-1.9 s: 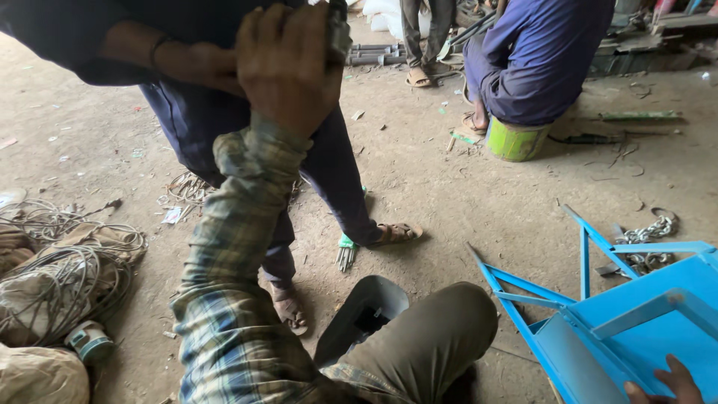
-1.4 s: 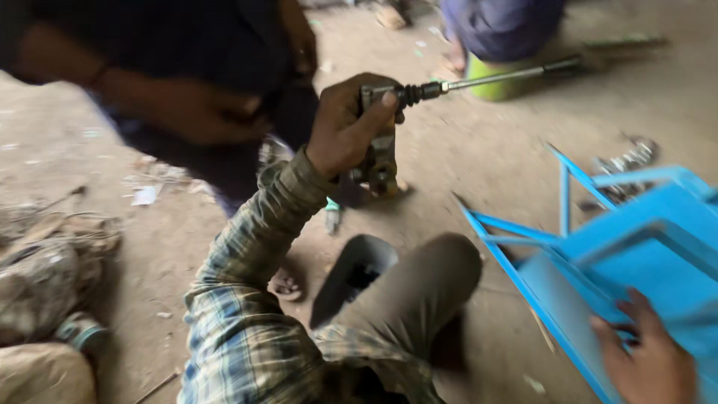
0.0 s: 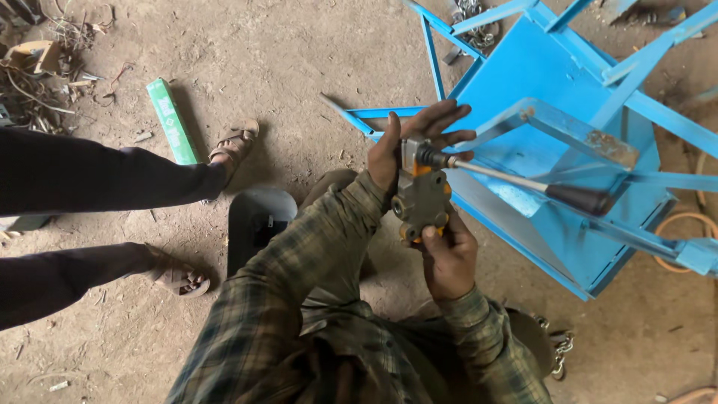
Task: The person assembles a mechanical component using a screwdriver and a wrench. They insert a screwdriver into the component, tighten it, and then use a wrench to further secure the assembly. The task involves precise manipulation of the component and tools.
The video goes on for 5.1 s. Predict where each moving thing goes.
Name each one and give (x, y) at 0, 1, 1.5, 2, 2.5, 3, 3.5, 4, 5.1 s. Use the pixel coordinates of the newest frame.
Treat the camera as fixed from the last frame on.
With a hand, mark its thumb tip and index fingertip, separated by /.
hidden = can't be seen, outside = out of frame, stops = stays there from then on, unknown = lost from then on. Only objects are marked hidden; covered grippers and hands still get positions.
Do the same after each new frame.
grey metal hydraulic valve with lever handle: (422, 193) (419, 203) (424, 195) (423, 183) (412, 176) (408, 169) (409, 172) (408, 173) (406, 161)
left hand: (386, 113)/(454, 100) (399, 112)/(446, 121) (397, 113)/(455, 130) (381, 117)/(441, 137) (367, 120)/(400, 139) (359, 126)/(385, 140) (361, 129)/(386, 143) (360, 130)/(383, 143) (354, 128)/(379, 137)
right hand: (429, 229)/(432, 196) (420, 227)/(442, 192) (434, 223)/(443, 197) (460, 210)/(439, 203) (492, 217)/(448, 188) (462, 201)/(473, 186) (464, 195)/(460, 200) (457, 197)/(462, 193) (449, 208)/(473, 185)

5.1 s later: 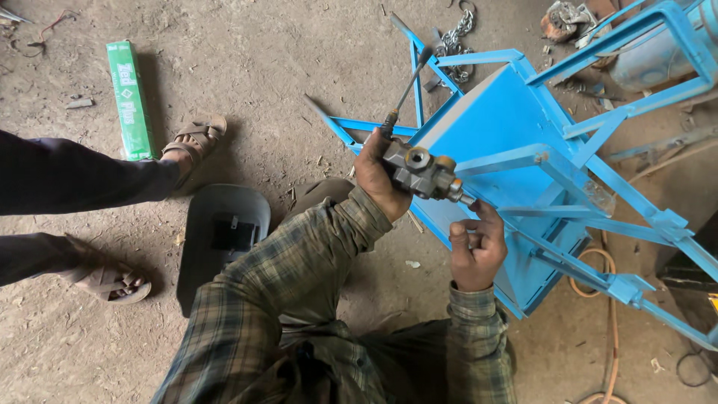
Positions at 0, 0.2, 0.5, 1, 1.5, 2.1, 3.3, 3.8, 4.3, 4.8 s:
grey metal hydraulic valve with lever handle: (421, 171) (424, 159) (423, 156) (423, 162) (419, 187) (426, 254) (432, 225) (414, 185) (419, 182) (418, 178)
left hand: (374, 126)/(397, 141) (380, 128)/(406, 134) (380, 128)/(414, 129) (383, 132)/(403, 138) (389, 130)/(408, 150) (445, 207)/(471, 222) (440, 173)/(450, 206) (380, 128)/(410, 152) (377, 127)/(401, 144) (370, 125)/(396, 142)
right hand: (453, 223)/(476, 204) (452, 223)/(474, 204) (452, 223)/(473, 205) (451, 223)/(472, 204) (473, 226)/(481, 202) (634, 329)/(621, 259) (588, 280)/(566, 225) (532, 257)/(520, 215) (486, 247)/(498, 214) (479, 243)/(492, 214)

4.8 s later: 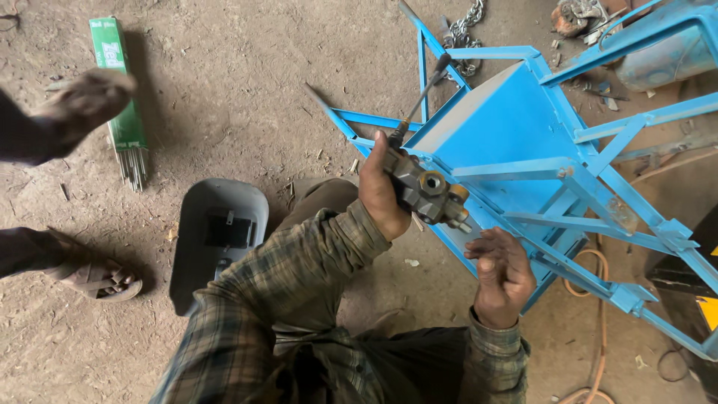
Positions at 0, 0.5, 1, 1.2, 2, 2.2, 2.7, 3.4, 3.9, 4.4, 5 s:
grey metal hydraulic valve with lever handle: (424, 190) (425, 171) (423, 164) (424, 162) (427, 163) (429, 168) (439, 201) (446, 204) (443, 204) (454, 204) (454, 210)
left hand: (376, 132)/(403, 150) (363, 131)/(408, 137) (360, 134)/(412, 136) (361, 133)/(415, 137) (362, 129)/(429, 135) (368, 128)/(444, 142) (402, 138)/(418, 158) (406, 149)/(436, 177) (410, 148)/(442, 173) (413, 149)/(450, 174) (415, 151)/(452, 178)
right hand: (484, 259)/(497, 228) (481, 259)/(496, 231) (478, 257)/(493, 230) (476, 257)/(492, 231) (474, 253)/(490, 228) (474, 252)/(492, 227) (484, 250)/(492, 211) (477, 234)/(486, 207) (469, 232)/(483, 200) (477, 232)/(488, 199) (492, 245)/(503, 210)

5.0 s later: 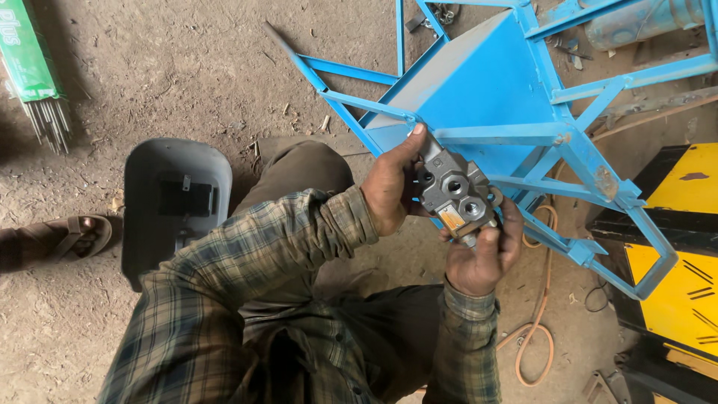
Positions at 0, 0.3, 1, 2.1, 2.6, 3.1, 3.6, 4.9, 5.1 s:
grey metal hydraulic valve with lever handle: (454, 193) (454, 195) (466, 200) (458, 214) (483, 221) (517, 232) (519, 236) (554, 152) (536, 138)
left hand: (418, 124)/(452, 156) (421, 126)/(451, 159) (445, 148)/(466, 171) (457, 166)/(463, 187) (462, 191)/(484, 188) (482, 245)/(513, 197) (482, 262)/(519, 203) (505, 155)/(548, 131) (496, 142)/(532, 119)
right hand: (495, 232)/(502, 193) (508, 236)/(505, 196) (514, 228)/(503, 193) (497, 237)/(465, 211) (485, 244)/(459, 230) (500, 245)/(489, 226) (491, 241)/(485, 241) (544, 213)/(564, 155) (527, 183)/(550, 143)

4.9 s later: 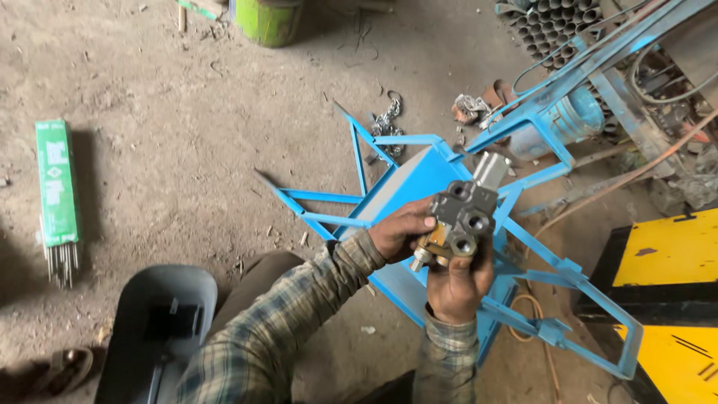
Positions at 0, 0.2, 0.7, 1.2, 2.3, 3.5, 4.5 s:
grey metal hydraulic valve with lever handle: (462, 215) (452, 208) (453, 216) (453, 217) (447, 215) (422, 207) (389, 192)
left hand: (428, 223)/(460, 201) (423, 215)/(449, 194) (422, 217)/(448, 198) (425, 216)/(449, 201) (420, 205)/(449, 204) (408, 180)/(438, 207) (407, 194)/(407, 213)
right hand: (462, 262)/(470, 216) (451, 242)/(465, 210) (444, 243)/(466, 210) (442, 244)/(466, 210) (483, 250)/(467, 218) (413, 249)/(433, 230) (370, 243)/(381, 242)

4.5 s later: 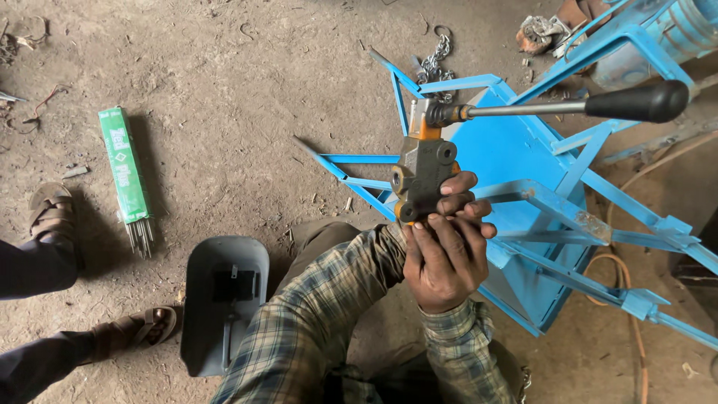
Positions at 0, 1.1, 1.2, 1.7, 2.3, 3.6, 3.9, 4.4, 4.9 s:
grey metal hydraulic valve with lever handle: (424, 171) (479, 175) (478, 177) (489, 179) (496, 200) (501, 207) (502, 199) (500, 193) (496, 187)
left hand: (446, 172)/(445, 193) (439, 153)/(493, 165) (439, 153)/(492, 164) (451, 157)/(497, 171) (462, 210)/(482, 190) (477, 224)/(488, 187) (478, 212)/(490, 182) (475, 198)/(491, 176) (470, 181)/(492, 164)
right hand: (406, 226)/(417, 225) (499, 210)/(503, 199) (497, 210)/(501, 199) (512, 214)/(514, 200) (520, 228)/(513, 205) (527, 239)/(522, 214) (528, 233)/(521, 215) (528, 220)/(518, 204) (514, 218)/(518, 194)

